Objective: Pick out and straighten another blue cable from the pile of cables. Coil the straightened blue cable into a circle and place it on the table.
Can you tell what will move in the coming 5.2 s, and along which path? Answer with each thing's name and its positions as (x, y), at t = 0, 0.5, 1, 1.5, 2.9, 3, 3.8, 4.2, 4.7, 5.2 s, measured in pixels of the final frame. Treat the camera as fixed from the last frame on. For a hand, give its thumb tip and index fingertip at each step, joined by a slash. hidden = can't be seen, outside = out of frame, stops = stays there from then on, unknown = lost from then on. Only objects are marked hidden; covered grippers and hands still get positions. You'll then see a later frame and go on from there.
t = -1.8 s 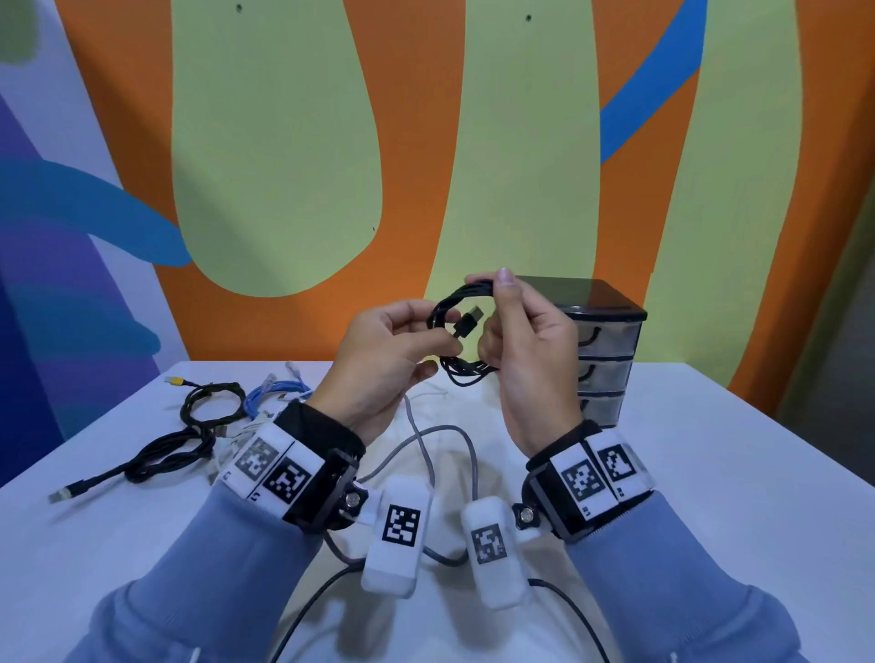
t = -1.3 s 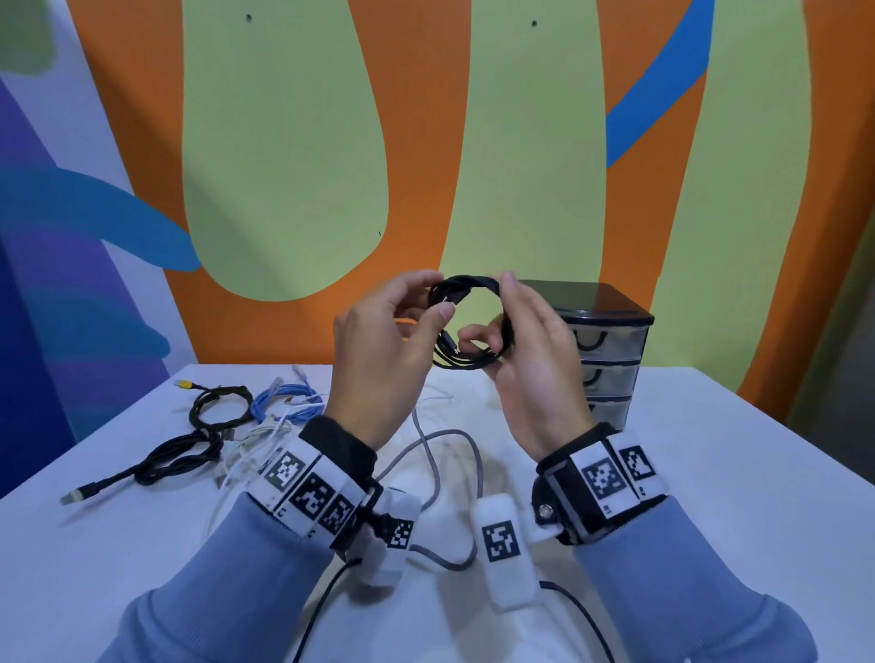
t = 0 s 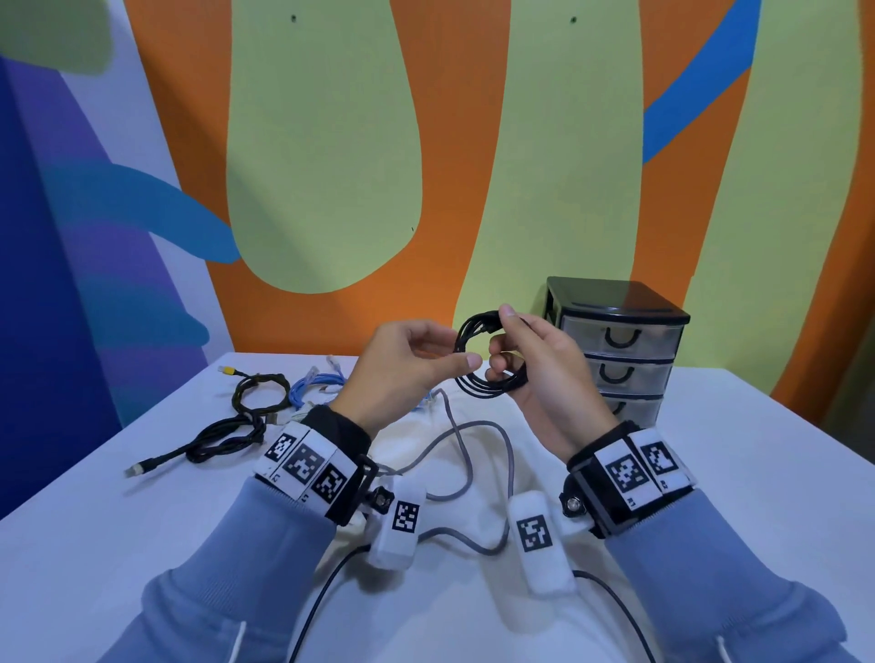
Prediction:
black cable: (489, 354) (488, 349) (475, 351) (478, 360) (398, 329) (373, 335) (417, 427) stops
gray ethernet cable: (465, 458) (465, 458) (465, 458) (465, 458) (465, 458) (465, 458) (514, 451) (500, 399) (504, 369) (491, 382)
left hand: (478, 361)/(464, 345) (447, 337)/(449, 325) (443, 340)/(466, 346) (471, 362)/(462, 370) (382, 307)/(385, 300) (356, 310)/(361, 307) (459, 356)/(433, 370) (486, 327)/(491, 353) (425, 283)/(437, 297) (422, 330)/(422, 325)
right hand: (503, 312)/(493, 325) (522, 304)/(532, 327) (510, 308)/(511, 324) (501, 316)/(500, 332) (458, 362)/(462, 364) (441, 429)/(452, 408) (559, 383)/(535, 382) (529, 380)/(517, 358) (546, 350)/(524, 375) (653, 333)/(640, 358)

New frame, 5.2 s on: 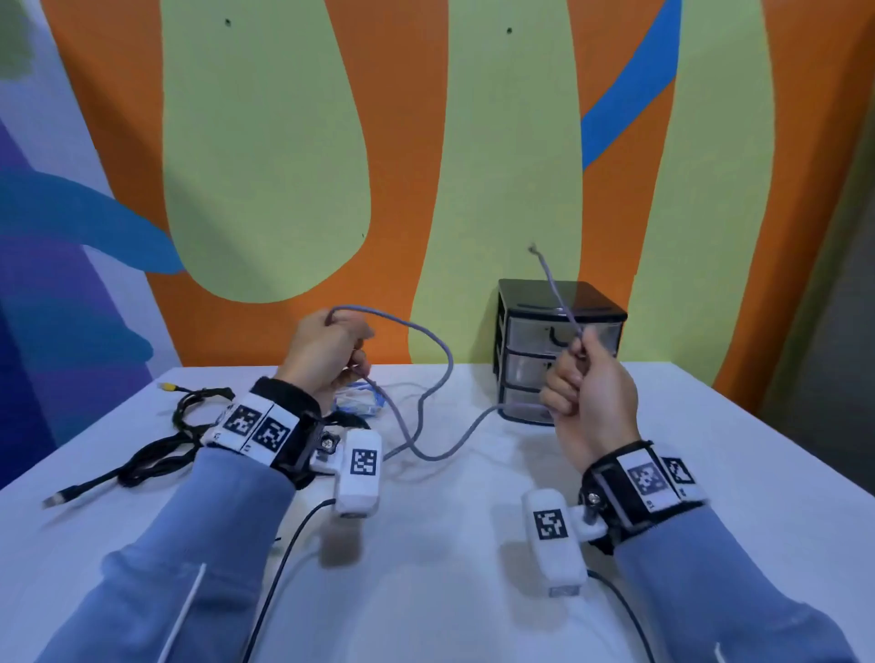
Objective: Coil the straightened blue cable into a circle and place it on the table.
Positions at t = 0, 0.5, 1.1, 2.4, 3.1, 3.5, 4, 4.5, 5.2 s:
gray ethernet cable: (437, 387) (445, 400) (462, 408) (467, 395) (515, 359) (531, 332) (490, 342) (533, 315) (495, 353)
left hand: (368, 337)/(367, 333) (405, 355)/(445, 259) (363, 333)/(433, 306) (442, 329)/(503, 297) (490, 317)/(512, 319) (505, 388)/(501, 395) (478, 322)/(443, 329) (506, 368)/(483, 394) (457, 301)/(441, 325)
right hand: (590, 332)/(578, 357) (529, 323)/(519, 324) (525, 348)/(499, 359) (485, 365)/(461, 368) (528, 295)/(485, 334) (548, 260)/(505, 257) (497, 323)/(463, 352) (566, 274)/(508, 267) (521, 315)/(521, 347)

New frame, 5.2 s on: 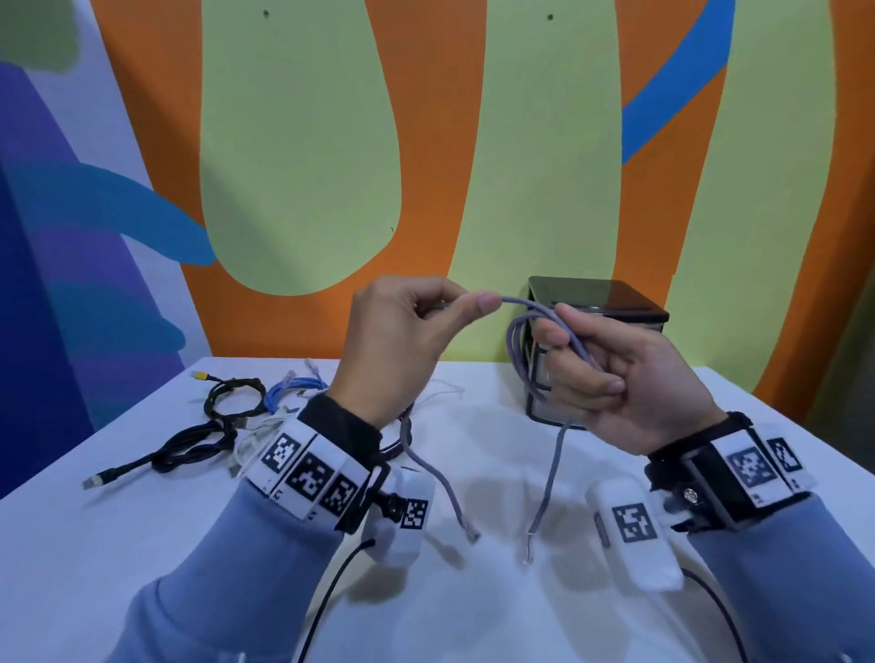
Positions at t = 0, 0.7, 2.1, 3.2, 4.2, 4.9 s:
gray ethernet cable: (544, 349) (548, 356) (541, 363) (500, 363) (513, 366) (527, 372)
left hand: (496, 294)/(477, 319) (514, 386)/(540, 361) (540, 381)/(540, 370) (493, 339)/(498, 364) (495, 316)/(507, 329) (531, 366)/(527, 326)
right hand: (563, 311)/(564, 345) (567, 300)/(521, 299) (524, 323)/(499, 322) (555, 299)/(519, 332) (529, 328)/(499, 322) (548, 304)/(567, 364)

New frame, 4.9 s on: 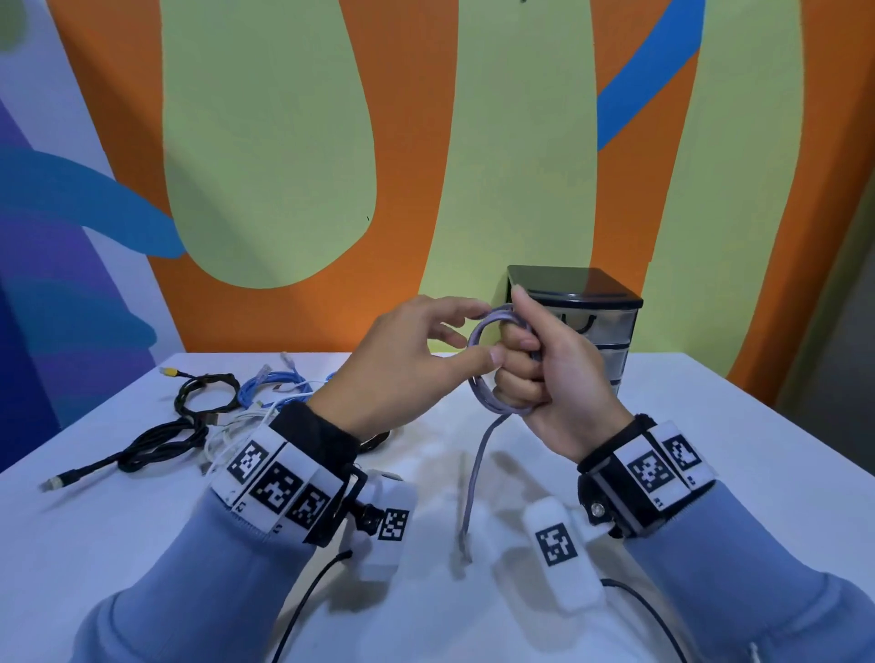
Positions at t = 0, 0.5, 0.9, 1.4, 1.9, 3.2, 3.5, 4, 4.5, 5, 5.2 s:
gray ethernet cable: (500, 360) (493, 357) (497, 351) (513, 344) (479, 365) (545, 351) (518, 363) (479, 380) (469, 387) stops
left hand: (503, 352)/(500, 313) (490, 355)/(496, 344) (495, 335)/(484, 303) (487, 331)/(495, 333) (474, 310)/(466, 339) (469, 334)/(477, 344) (476, 332)/(496, 332) (479, 369)/(468, 334) (463, 364)/(465, 360) (461, 355)/(476, 335) (454, 361)/(470, 350)
right hand: (520, 290)/(539, 350) (500, 295)/(491, 338) (509, 290)/(478, 316) (539, 284)/(512, 296) (500, 339)/(467, 318) (557, 288)/(568, 338) (526, 305)/(535, 342) (492, 319)/(506, 362) (471, 336)/(450, 357) (489, 326)/(486, 346) (477, 327)/(483, 356)

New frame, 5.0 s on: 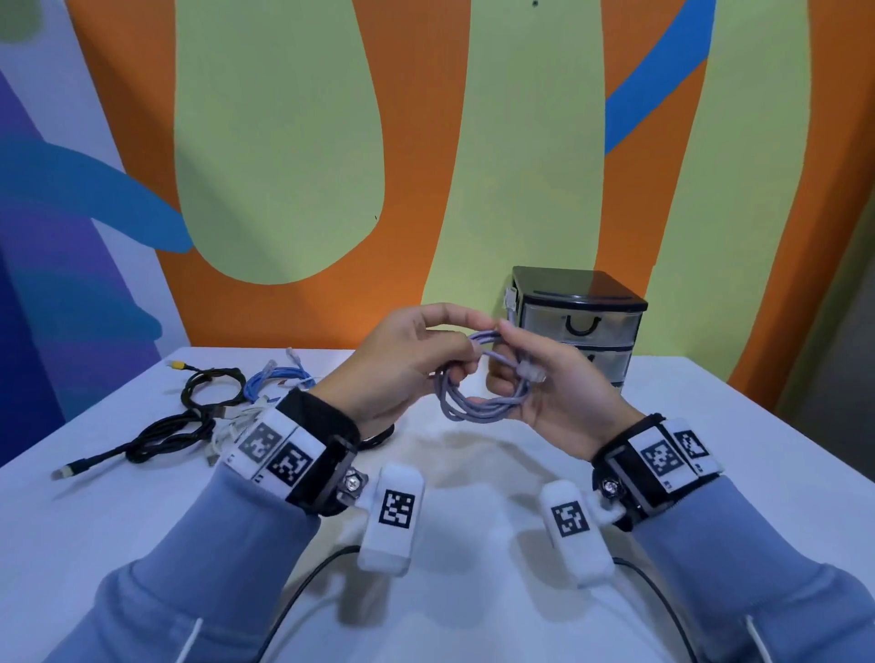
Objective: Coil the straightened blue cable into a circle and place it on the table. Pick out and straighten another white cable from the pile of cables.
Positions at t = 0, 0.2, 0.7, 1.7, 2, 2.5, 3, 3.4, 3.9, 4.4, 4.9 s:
gray ethernet cable: (483, 377) (478, 380) (471, 383) (466, 368) (446, 359) (441, 413) (457, 416) stops
white USB cable: (280, 402) (280, 402) (280, 402) (280, 402) (280, 402) (280, 402) (334, 376) (414, 235) (301, 163) (377, 262) (460, 292)
left hand: (468, 353)/(483, 334) (462, 359)/(478, 348) (462, 347)/(468, 365) (464, 340)/(461, 340) (447, 342)/(433, 336) (325, 326)/(310, 339) (318, 389)/(305, 392) (363, 207)/(353, 214) (70, 14)/(78, 32) (322, 252)/(350, 228) (414, 266)/(417, 292)
right hand: (497, 325)/(493, 345) (485, 327)/(489, 355) (475, 337)/(469, 363) (484, 337)/(492, 326) (472, 352)/(481, 334) (466, 399)/(467, 405) (479, 394)/(499, 399) (444, 321)/(479, 256) (454, 305)/(447, 313) (451, 253)/(451, 277) (491, 307)/(489, 333)

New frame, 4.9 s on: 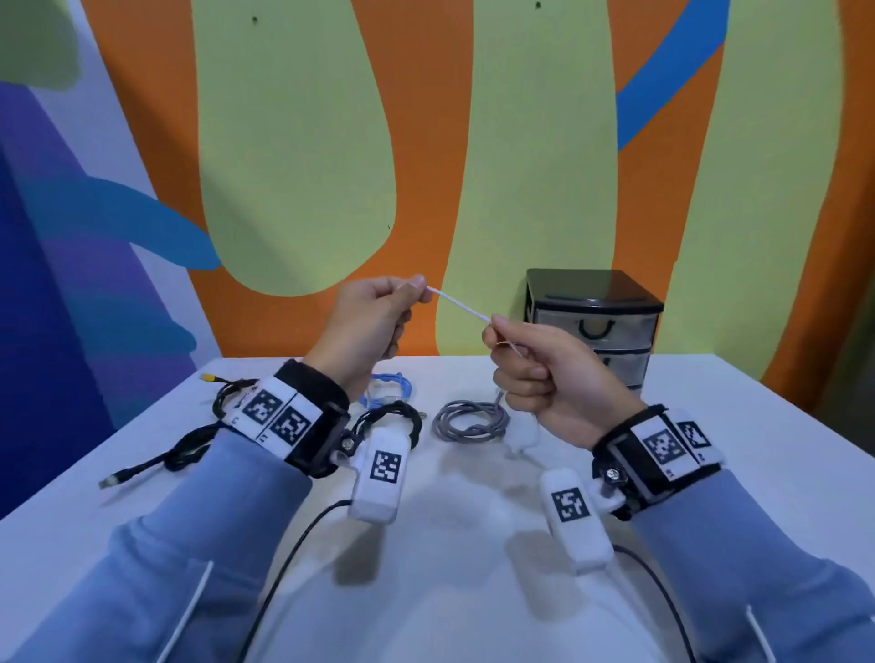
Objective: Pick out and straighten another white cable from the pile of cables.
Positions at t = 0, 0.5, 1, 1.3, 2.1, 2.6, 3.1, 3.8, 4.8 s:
white USB cable: (462, 306) (518, 375) (467, 368) (507, 374) (453, 361) (457, 371) (461, 378) (464, 372) (485, 365)
left hand: (421, 279)/(426, 304) (529, 411)/(493, 429) (452, 324)/(423, 341) (483, 374)/(465, 412) (460, 330)/(466, 326) (467, 340)/(482, 352) (477, 374)/(476, 354) (467, 332)/(474, 330) (452, 343)/(452, 361)
right hand: (496, 318)/(494, 344) (533, 315)/(506, 315) (478, 347)/(460, 375) (515, 320)/(487, 315) (491, 336)/(490, 362) (490, 328)/(476, 352) (492, 327)/(488, 364) (500, 323)/(487, 355) (521, 311)/(512, 334)

